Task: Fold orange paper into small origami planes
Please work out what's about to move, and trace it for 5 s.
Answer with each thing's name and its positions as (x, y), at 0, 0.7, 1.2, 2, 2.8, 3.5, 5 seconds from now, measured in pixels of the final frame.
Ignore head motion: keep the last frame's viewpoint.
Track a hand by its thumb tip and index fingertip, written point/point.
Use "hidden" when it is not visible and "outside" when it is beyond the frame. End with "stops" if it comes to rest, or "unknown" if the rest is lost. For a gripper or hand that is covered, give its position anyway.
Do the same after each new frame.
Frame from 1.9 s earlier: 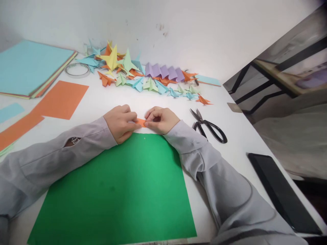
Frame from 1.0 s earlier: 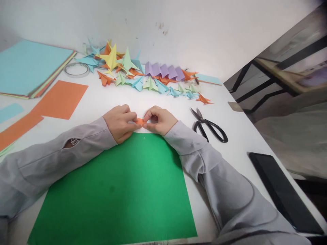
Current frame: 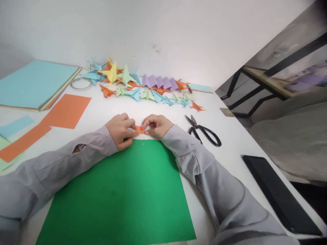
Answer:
small orange paper plane: (139, 129) (136, 123) (134, 95) (134, 98) (144, 108) (147, 111) (152, 110)
left hand: (131, 138)/(136, 137) (128, 122)/(132, 122) (131, 105)/(127, 102) (134, 102)/(131, 103) (131, 106)/(133, 104) (135, 114)/(133, 109) (134, 113)/(130, 109)
right hand: (146, 133)/(143, 129) (146, 125)/(143, 117) (129, 106)/(126, 110) (135, 109)/(137, 109) (134, 113)/(136, 109) (136, 115)/(137, 110) (142, 111)/(143, 111)

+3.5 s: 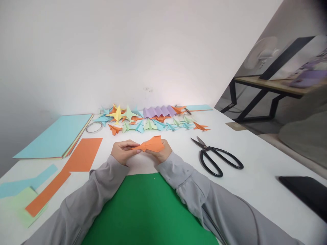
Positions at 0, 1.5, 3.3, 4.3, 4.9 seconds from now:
small orange paper plane: (152, 145) (155, 144) (156, 149) (159, 139) (157, 138)
left hand: (142, 151)/(139, 145) (140, 149)/(136, 146) (143, 139)/(144, 142) (158, 162)/(155, 170) (154, 151)/(153, 155)
right hand: (143, 151)/(143, 145) (146, 148)/(148, 146) (155, 156)/(151, 153) (157, 147)/(158, 144) (152, 146)/(153, 140)

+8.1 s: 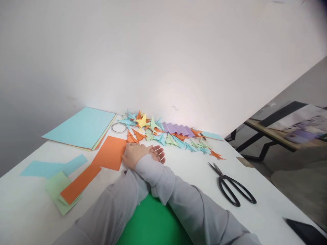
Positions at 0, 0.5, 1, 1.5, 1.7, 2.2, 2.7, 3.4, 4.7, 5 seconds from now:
small orange paper plane: (130, 138) (129, 137) (132, 132) (130, 136) stops
orange rectangular paper sheet: (110, 153) (110, 153) (110, 153) (110, 153) (110, 153) (114, 144) (111, 144) hidden (184, 171) (177, 165)
right hand: (124, 153)/(127, 151) (126, 151)/(128, 148) (123, 149)/(125, 142) (157, 186)/(150, 177) (169, 185)/(164, 174) (166, 182)/(161, 170) (166, 181)/(160, 170) (169, 189)/(163, 171) (194, 177)/(193, 172) (188, 173)/(188, 162)

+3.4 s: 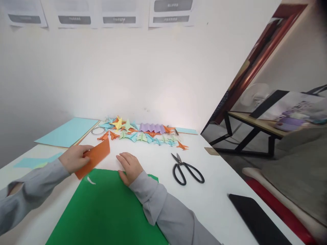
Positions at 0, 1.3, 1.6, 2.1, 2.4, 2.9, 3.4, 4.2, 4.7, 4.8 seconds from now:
orange rectangular paper sheet: hidden (134, 157) (131, 154) (127, 152) (127, 152) (132, 159) (132, 158) (133, 154) (131, 150) (130, 148)
right hand: (121, 171)/(116, 157) (136, 159)/(137, 156) (137, 159)/(137, 150) (134, 160)/(133, 152) (136, 160)/(130, 157) (139, 158)/(138, 157) (140, 157)/(140, 152) (140, 154)/(138, 156) (134, 161)/(136, 153) (135, 158)/(138, 155)

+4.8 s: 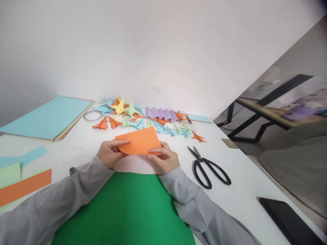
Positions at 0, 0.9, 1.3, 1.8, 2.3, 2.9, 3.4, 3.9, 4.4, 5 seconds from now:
orange rectangular paper sheet: (138, 142) (142, 145) (147, 154) (142, 150) (140, 152) stops
left hand: (133, 152)/(131, 142) (132, 149)/(127, 135) (132, 154)/(132, 139) (133, 149)/(130, 141) (130, 152)/(130, 147) (145, 182)/(140, 161) unknown
right hand: (147, 155)/(149, 152) (145, 157)/(159, 135) (158, 147)/(152, 156) (153, 150)/(154, 142) (145, 152)/(151, 160) (145, 154)/(148, 155) (146, 159)/(145, 152) stops

